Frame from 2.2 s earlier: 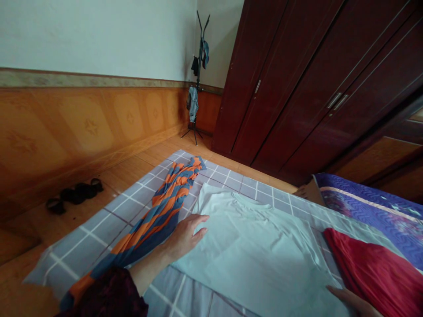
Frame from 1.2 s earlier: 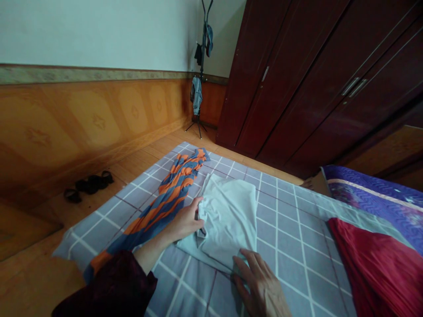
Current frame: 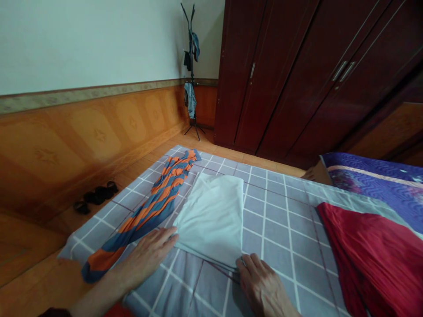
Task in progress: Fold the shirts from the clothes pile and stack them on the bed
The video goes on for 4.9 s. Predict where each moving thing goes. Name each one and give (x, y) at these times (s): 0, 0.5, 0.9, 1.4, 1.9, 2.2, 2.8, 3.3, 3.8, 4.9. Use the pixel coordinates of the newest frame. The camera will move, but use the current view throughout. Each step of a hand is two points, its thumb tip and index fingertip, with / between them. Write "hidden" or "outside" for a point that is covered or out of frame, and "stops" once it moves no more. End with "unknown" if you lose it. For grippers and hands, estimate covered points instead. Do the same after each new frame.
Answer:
pale mint shirt: (213, 217) (231, 238) (232, 237) (232, 235) (230, 241) stops
left hand: (159, 245)/(179, 239) (197, 290)/(205, 299) (196, 193)/(197, 196) (194, 190)/(193, 193) (217, 210)/(221, 195) (217, 211)/(219, 194) (253, 218)/(251, 197) (261, 241)/(265, 219) (258, 237)/(267, 224) (252, 243)/(253, 216)
right hand: (250, 273)/(239, 274) (297, 274)/(285, 275) (230, 289)/(223, 279) (207, 286)/(201, 276) (200, 291)/(201, 276) (201, 293)/(199, 280) (210, 301)/(202, 288) (203, 303)/(202, 282) (249, 263)/(251, 238) (257, 291)/(258, 253)

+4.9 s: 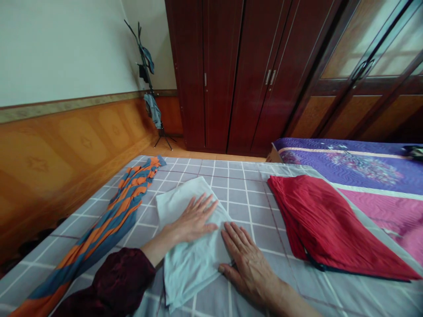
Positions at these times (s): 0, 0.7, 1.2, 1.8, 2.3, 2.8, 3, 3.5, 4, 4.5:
pale mint shirt: (193, 240) (193, 240) (193, 240) (194, 230) (195, 223) (208, 220) (243, 226) outside (336, 226) (314, 192)
left hand: (215, 225)/(215, 202) (179, 300)/(188, 261) (174, 275)/(173, 284) (180, 191)/(175, 189) (178, 192)/(175, 192) (195, 191)/(192, 191) (221, 188)/(218, 187) (312, 155)/(301, 155) (289, 175)/(286, 172) (339, 212)/(331, 195)
right hand: (222, 268)/(221, 232) (223, 264)/(221, 233) (234, 240)/(236, 225) (242, 242)/(245, 248) (241, 243)/(239, 246) (254, 246)/(242, 246) (298, 253)/(278, 249) outside unknown

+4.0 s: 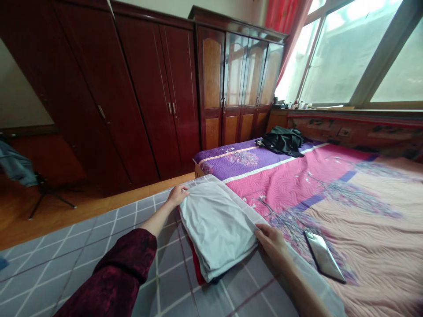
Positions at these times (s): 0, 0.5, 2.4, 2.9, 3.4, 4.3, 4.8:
pale mint shirt: (218, 225) (162, 228) stops
orange and blue striped shirt: (3, 263) (3, 263) hidden outside outside outside outside
left hand: (190, 191)/(189, 189) (222, 209)/(218, 195) outside outside/(78, 303) (17, 308)/(21, 313) (45, 316)/(77, 298) outside/(84, 313)

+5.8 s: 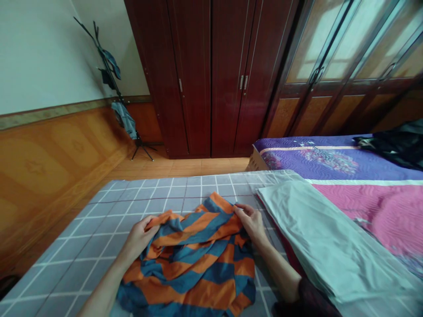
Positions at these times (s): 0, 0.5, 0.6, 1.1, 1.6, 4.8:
orange and blue striped shirt: (192, 260) (190, 264) (191, 265) (195, 277) (183, 271) (103, 91)
right hand: (238, 209)/(236, 208) (220, 235)/(205, 216) (218, 239)/(204, 223) (220, 234)/(211, 218) (238, 217)/(240, 224) unknown

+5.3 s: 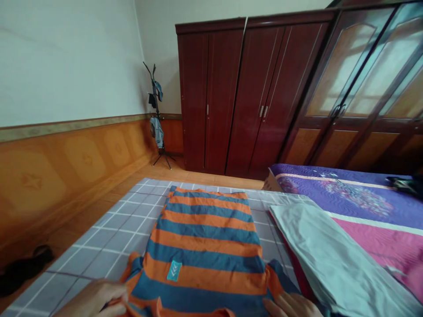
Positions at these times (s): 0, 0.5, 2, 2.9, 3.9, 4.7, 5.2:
orange and blue striped shirt: (205, 255) (201, 256) (201, 242) (200, 241) (201, 240) (204, 243) (205, 242)
left hand: (127, 301)/(118, 316) (151, 256)/(156, 256) (166, 193)/(164, 192) (165, 187)/(164, 188) (166, 188)/(165, 189) (173, 187)/(168, 188) (175, 187)/(172, 187)

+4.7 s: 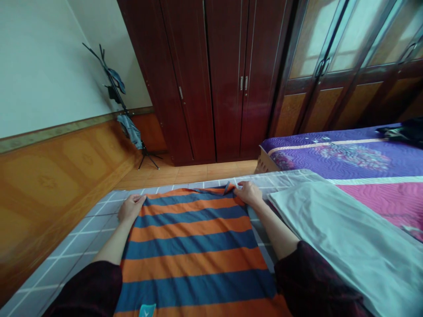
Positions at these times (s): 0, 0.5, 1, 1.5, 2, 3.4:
orange and blue striped shirt: (195, 260) (196, 257) (200, 259) (197, 270) (191, 280) (206, 265)
left hand: (144, 196)/(141, 198) (147, 195)/(145, 196) (147, 192)/(146, 192) (115, 272)/(114, 269) outside (172, 199)/(168, 190)
right hand: (237, 191)/(238, 186) (237, 185)/(236, 185) (230, 183)/(233, 185) (218, 195)/(219, 188) (220, 196)/(223, 187) (222, 195)/(222, 186)

